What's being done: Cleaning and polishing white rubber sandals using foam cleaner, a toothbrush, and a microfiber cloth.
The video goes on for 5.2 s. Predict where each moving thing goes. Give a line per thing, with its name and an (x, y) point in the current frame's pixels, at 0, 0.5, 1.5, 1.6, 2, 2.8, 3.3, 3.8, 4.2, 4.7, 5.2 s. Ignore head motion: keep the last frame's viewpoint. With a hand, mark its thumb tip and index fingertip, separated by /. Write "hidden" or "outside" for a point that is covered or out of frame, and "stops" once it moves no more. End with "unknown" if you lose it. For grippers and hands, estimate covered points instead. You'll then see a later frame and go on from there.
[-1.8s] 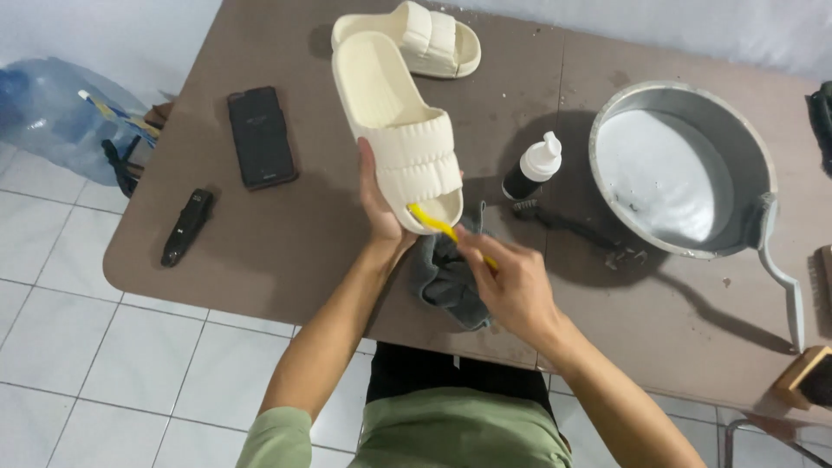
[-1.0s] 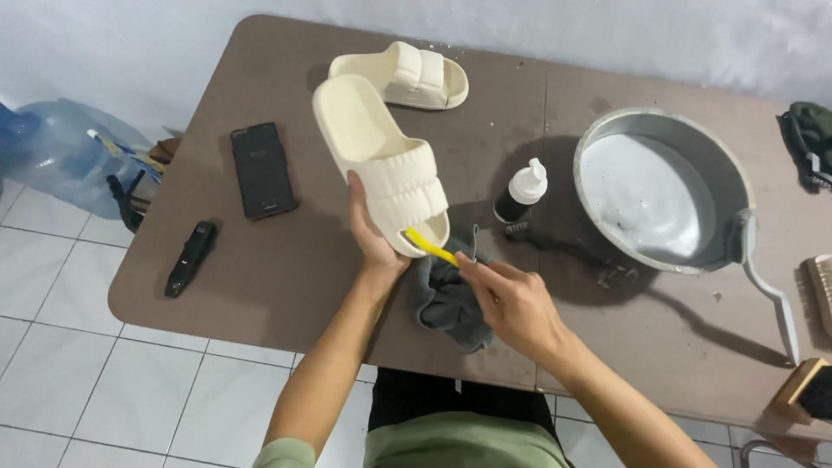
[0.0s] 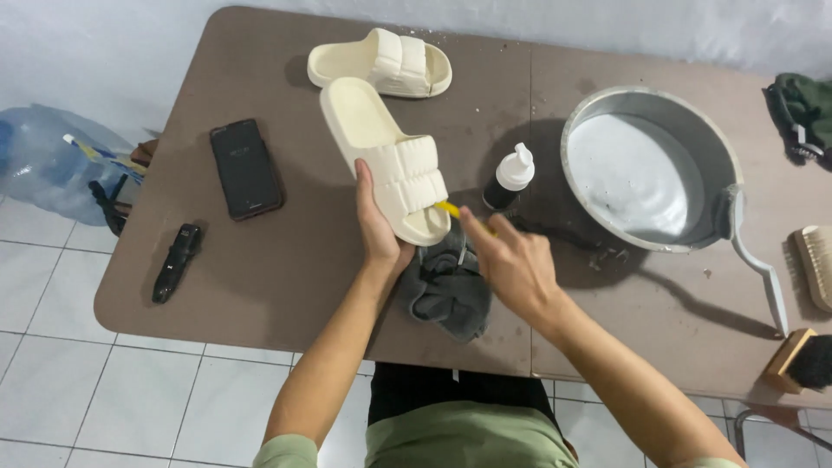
white rubber sandal: (386, 160) (371, 153) (376, 152) (372, 151) (374, 149) (368, 152) (378, 155) (375, 154) (379, 155) (383, 152) (392, 155)
yellow toothbrush: (460, 214) (452, 240) (440, 253) (447, 256) (458, 229) (466, 253) (640, 223) (606, 182) stops
gray microfiber cloth: (450, 289) (450, 289) (450, 289) (450, 289) (450, 289) (450, 289) (450, 289) (436, 285) (451, 272) (408, 264) (420, 274)
left hand: (356, 155)/(384, 141) (340, 160)/(371, 142) (349, 161)/(378, 141) (339, 162)/(371, 138) (344, 161)/(374, 140) (335, 157)/(361, 136) (345, 167)/(366, 138) (340, 160)/(372, 138) (349, 156)/(381, 137) (368, 158)/(386, 148) (373, 160)/(402, 148)
right hand: (482, 239)/(462, 217) (477, 254)/(459, 249) (455, 267)/(443, 262) (461, 268)/(452, 265) (481, 244)/(470, 244) (482, 269)/(472, 260) (650, 231)/(646, 230) (464, 274)/(469, 264) (483, 245)/(480, 238) (406, 251)/(411, 224) (429, 257)/(415, 233)

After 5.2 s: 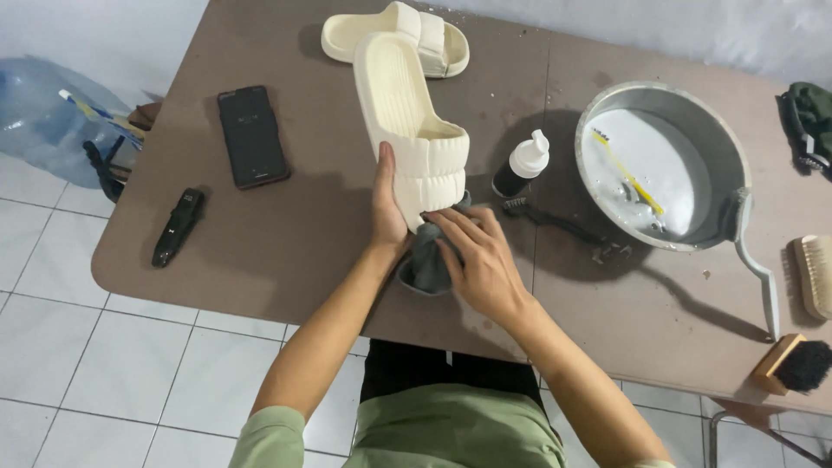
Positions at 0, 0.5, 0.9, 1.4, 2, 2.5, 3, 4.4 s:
white rubber sandal: (408, 133) (374, 128) (375, 128) (414, 127) (407, 134) (408, 131) (415, 134) (418, 137)
yellow toothbrush: (628, 174) (628, 174) (628, 174) (628, 174) (628, 174) (628, 174) (615, 164) (656, 149)
gray microfiber cloth: (430, 255) (467, 255) (506, 267) (459, 219) (461, 238) (476, 285) stops
left hand: (390, 136)/(418, 126) (341, 126)/(374, 108) (346, 133)/(372, 115) (392, 139)/(401, 145) (380, 139)/(405, 124) (370, 143)/(409, 116) (383, 149)/(427, 127) (385, 149)/(419, 128)
right hand: (437, 239)/(425, 214) (506, 249)/(504, 216) (543, 227)/(549, 249) (407, 224)/(434, 184) (441, 247)/(443, 229) (621, 185)/(641, 167) (637, 180)/(638, 188) (695, 184)/(687, 172)

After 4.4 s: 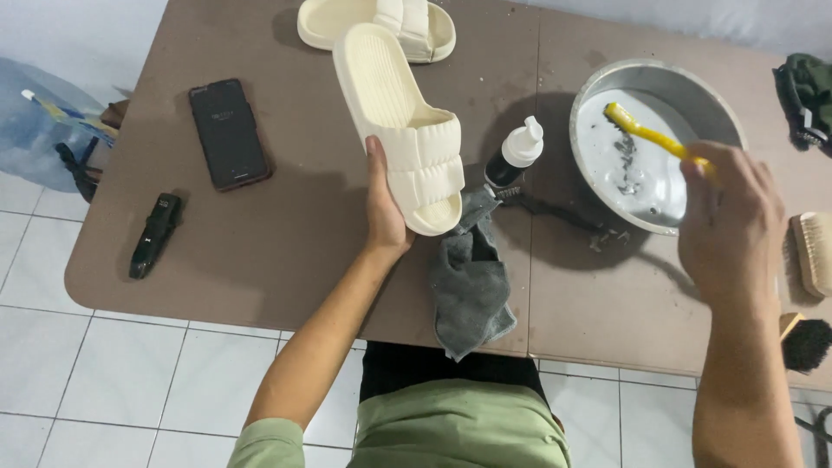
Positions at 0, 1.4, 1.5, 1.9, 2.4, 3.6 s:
white rubber sandal: (403, 130) (383, 133) (416, 132) (401, 129) (414, 133) (385, 133)
yellow toothbrush: (660, 139) (471, 228) (487, 205) (477, 220) (480, 202) (606, 251)
left hand: (368, 144)/(404, 119) (377, 109)/(402, 94) (393, 131)/(419, 117) (376, 131)/(405, 115) (387, 133)/(415, 119) (348, 131)/(385, 111)
right hand: (695, 169)/(687, 157) (497, 258)/(474, 233) (507, 229)/(486, 204) (501, 247)/(479, 219) (496, 227)/(475, 200) (515, 240)/(507, 239)

